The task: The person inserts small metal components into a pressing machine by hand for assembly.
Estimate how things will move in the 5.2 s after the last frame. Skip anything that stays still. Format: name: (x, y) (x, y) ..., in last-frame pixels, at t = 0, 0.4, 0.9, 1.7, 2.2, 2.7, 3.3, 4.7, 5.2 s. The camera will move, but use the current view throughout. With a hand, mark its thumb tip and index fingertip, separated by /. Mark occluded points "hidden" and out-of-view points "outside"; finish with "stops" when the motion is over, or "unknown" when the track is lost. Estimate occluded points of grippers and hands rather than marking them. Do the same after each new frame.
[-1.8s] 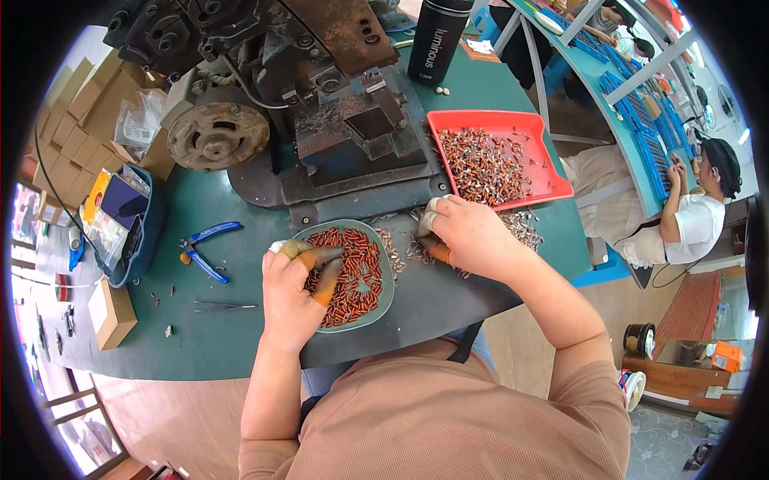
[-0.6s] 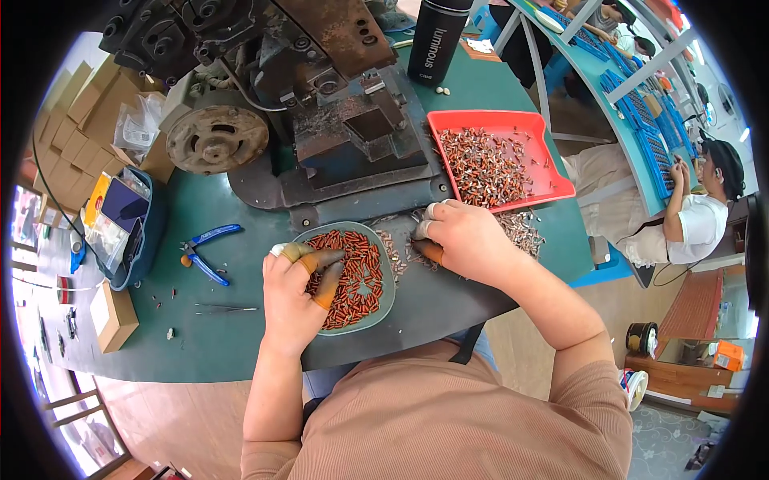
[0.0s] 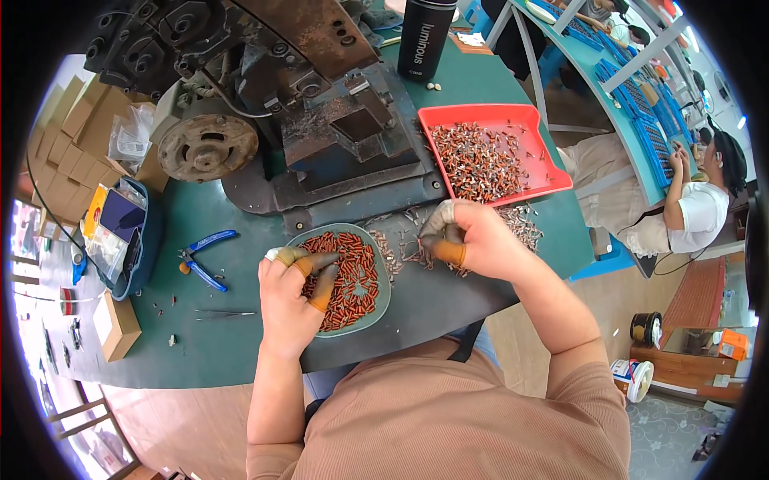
small red cylindrical component: hidden hidden hidden (354, 269) (410, 254) (384, 281) (386, 280) (346, 132) (356, 96)
small metal terminal: hidden hidden hidden hidden hidden hidden hidden (375, 107) (361, 90)
left hand: (327, 273)/(330, 259) (351, 274)/(340, 242) (343, 273)/(343, 260) (345, 283)/(340, 263) (394, 266)/(396, 248) (376, 295)/(370, 282) (378, 293)/(372, 279) (340, 154)/(330, 141) (348, 122)/(343, 113)
right hand: (434, 250)/(430, 236) (474, 206)/(474, 185) (446, 235)/(441, 218) (364, 271)/(356, 266) (421, 246)/(421, 245) (449, 273)/(442, 260) (445, 279)/(440, 265) (393, 114)/(391, 116) (374, 107)/(367, 98)

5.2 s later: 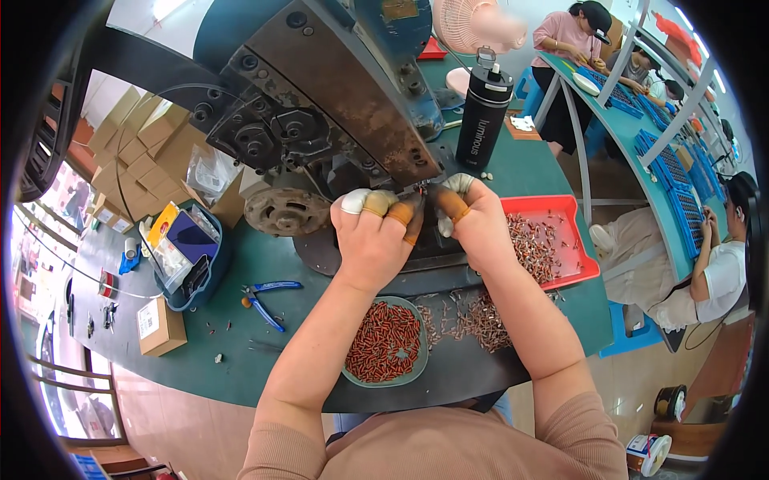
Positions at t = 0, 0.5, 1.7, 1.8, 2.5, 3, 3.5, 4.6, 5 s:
small red cylindrical component: hidden hidden hidden hidden hidden (445, 328) (454, 334) (433, 342) (441, 330)
left hand: (413, 210)/(410, 204) (414, 212)/(409, 203) (395, 330)/(389, 318) (395, 334)/(391, 321) (375, 328)/(371, 309) (432, 338)/(431, 323) (442, 342)/(441, 332) (423, 350)/(420, 343) (438, 340)/(431, 327)
right hand: (436, 200)/(431, 191) (433, 189)/(436, 193) (475, 307)/(478, 302) (456, 317)/(457, 310) (387, 323)/(388, 323) (448, 316)/(445, 319) (464, 332)/(462, 330) (477, 349)/(474, 340) (453, 346)/(456, 338)

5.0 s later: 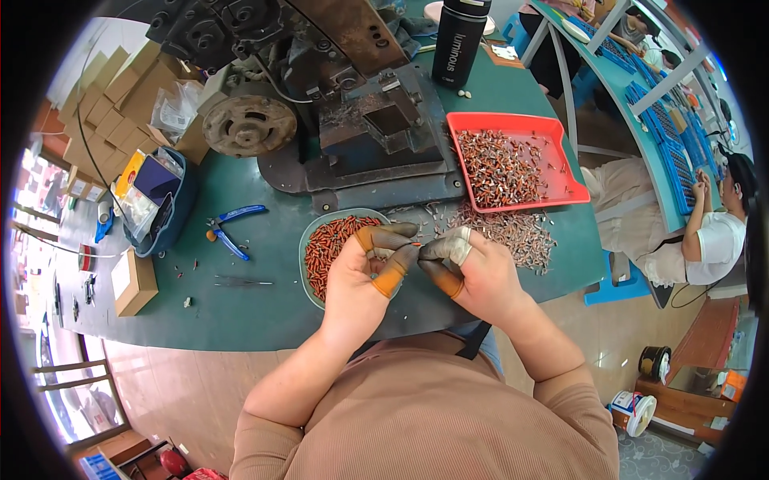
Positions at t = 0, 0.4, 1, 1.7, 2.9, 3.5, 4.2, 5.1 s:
small red cylindrical component: (416, 244) (407, 239) (399, 171) (389, 94) hidden (377, 111) hidden hidden
left hand: (413, 255)/(404, 241) (404, 247)/(394, 235) (392, 220)/(382, 209) (374, 117)/(373, 107) (381, 116)/(377, 108) (358, 207)/(352, 184) (354, 245)/(352, 236) (385, 259)/(384, 244)
right hand: (431, 264)/(434, 253) (416, 263)/(424, 252) (423, 236)/(423, 234) (407, 98)/(400, 96) (406, 101)/(402, 96) (389, 120)/(400, 116) (438, 228)/(440, 221) (411, 233)/(406, 239)

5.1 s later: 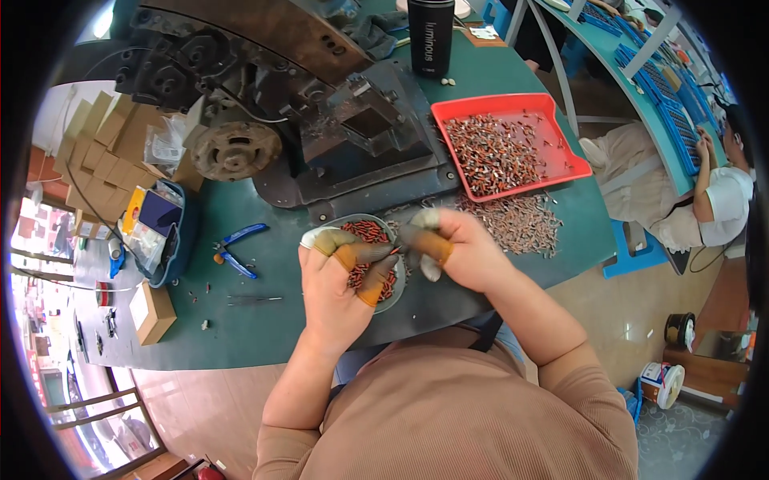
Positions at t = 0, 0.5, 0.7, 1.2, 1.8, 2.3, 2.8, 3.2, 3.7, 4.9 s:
small red cylindrical component: (394, 251) (390, 261) (395, 261) (393, 263) (401, 265) (405, 268) (405, 264) (425, 228) (432, 214) (368, 96)
small metal terminal: hidden hidden hidden hidden hidden hidden hidden (439, 231) (440, 216) (372, 90)
left hand: (386, 263)/(381, 249) (387, 275)/(374, 265) (388, 275)/(379, 263) (387, 276)/(379, 264) (394, 277)/(387, 267) (399, 279)/(392, 269) (399, 275)/(392, 265) (415, 241)/(407, 226) (428, 222)/(419, 213) (362, 124)/(354, 118)
right hand: (409, 234)/(405, 240) (461, 256)/(454, 242) (454, 253)/(451, 242) (465, 264)/(455, 250) (466, 287)/(456, 266) (473, 326)/(468, 305) (472, 303)/(473, 296) (451, 235)/(461, 216) (441, 228)/(456, 205) (380, 93)/(385, 96)

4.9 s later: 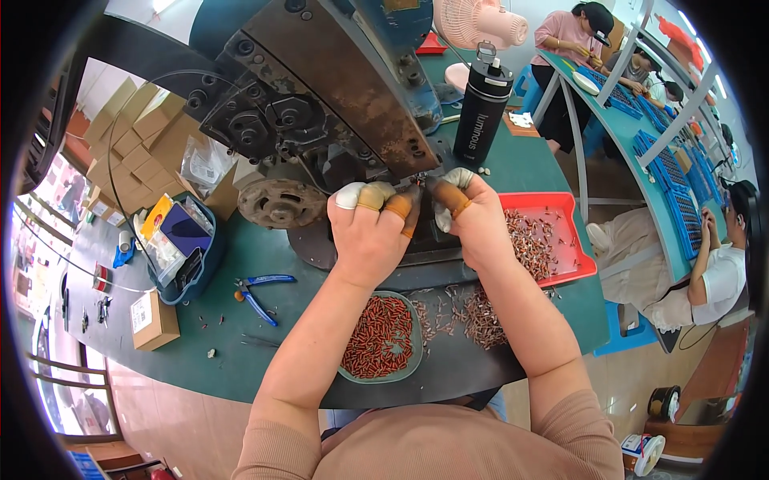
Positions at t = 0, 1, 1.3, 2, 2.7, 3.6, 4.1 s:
small red cylindrical component: hidden hidden hidden hidden hidden (429, 335) (413, 337)
left hand: (408, 207)/(404, 203) (416, 203)/(407, 198) (413, 204)/(404, 200) (392, 326)/(382, 306) (393, 337)/(391, 321) (422, 343)/(417, 330) (406, 345)/(403, 334)
right hand: (431, 183)/(435, 187) (431, 184)/(436, 187) (428, 184)/(435, 189) (528, 277)/(530, 275) (407, 332)/(402, 330) (436, 336)/(436, 336) (441, 357)/(435, 346)

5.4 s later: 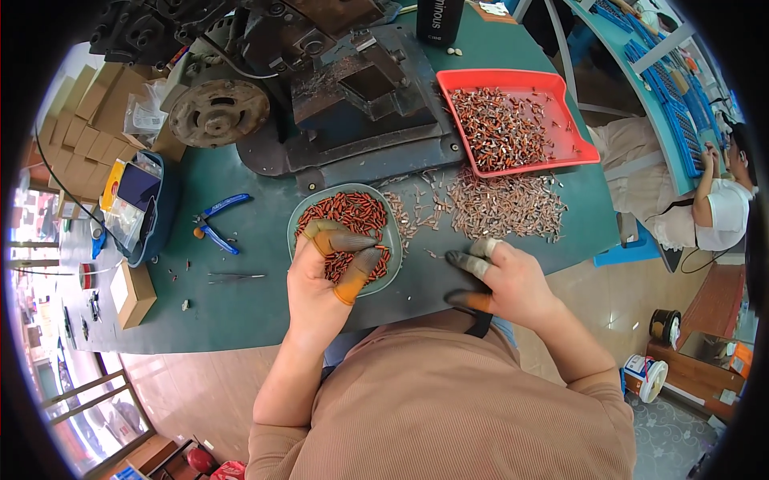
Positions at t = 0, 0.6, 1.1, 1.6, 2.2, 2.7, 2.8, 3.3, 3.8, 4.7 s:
small red cylindrical component: (381, 247) (368, 201) (363, 62) (369, 51) hidden hidden hidden hidden hidden hidden
left hand: (374, 256)/(364, 242) (364, 216)/(353, 203) (354, 86)/(351, 70) (360, 83)/(354, 72) (357, 86)/(351, 76) (374, 230)/(359, 204) (370, 226)/(360, 206) (376, 244)/(370, 223) (379, 244)/(381, 225) (384, 245)/(374, 233)
right hand: (466, 290)/(455, 261) (443, 215)/(450, 204) (379, 55)/(386, 59) (383, 56)/(387, 57) (371, 61)/(376, 58) (503, 174)/(513, 166) (488, 195)/(495, 185) (385, 230)/(375, 235) (398, 231)/(399, 232) (466, 304)/(452, 281)

